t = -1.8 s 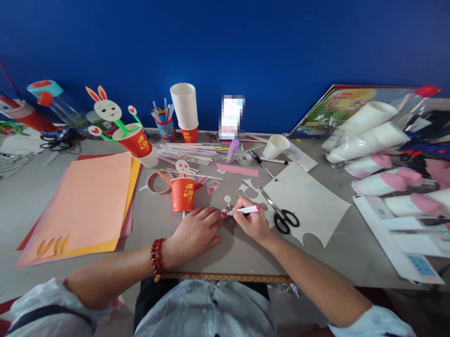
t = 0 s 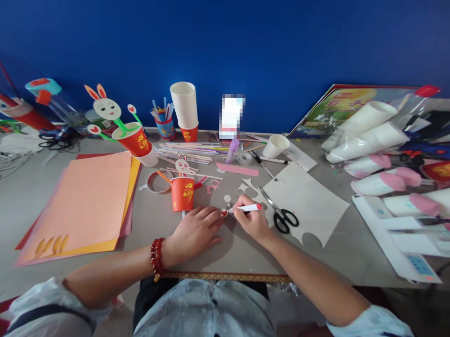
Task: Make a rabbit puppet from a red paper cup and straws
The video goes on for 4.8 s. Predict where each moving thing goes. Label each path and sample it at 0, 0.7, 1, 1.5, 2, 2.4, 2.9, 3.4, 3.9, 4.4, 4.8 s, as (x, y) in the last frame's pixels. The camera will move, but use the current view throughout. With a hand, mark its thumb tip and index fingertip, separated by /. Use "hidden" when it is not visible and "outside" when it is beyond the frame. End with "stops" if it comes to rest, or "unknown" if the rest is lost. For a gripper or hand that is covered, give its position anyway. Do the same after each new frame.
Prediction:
small white paper circle: (224, 213) (224, 213) (224, 213) (224, 213) (224, 213) (224, 213) (224, 213) (221, 211) (211, 201) stops
small white paper circle: (227, 198) (227, 198) (227, 198) (227, 198) (227, 198) (227, 198) (227, 198) (227, 200) (226, 208) (223, 211) (223, 216)
right hand: (236, 207)/(239, 213) (236, 208)/(238, 214) (238, 207)/(241, 213) (238, 206)/(240, 213) (239, 201)/(240, 203) (240, 196)/(233, 189) (237, 198)/(228, 192) (236, 200)/(228, 194) (235, 207)/(225, 204) (232, 209)/(223, 205) (231, 211)/(222, 206)

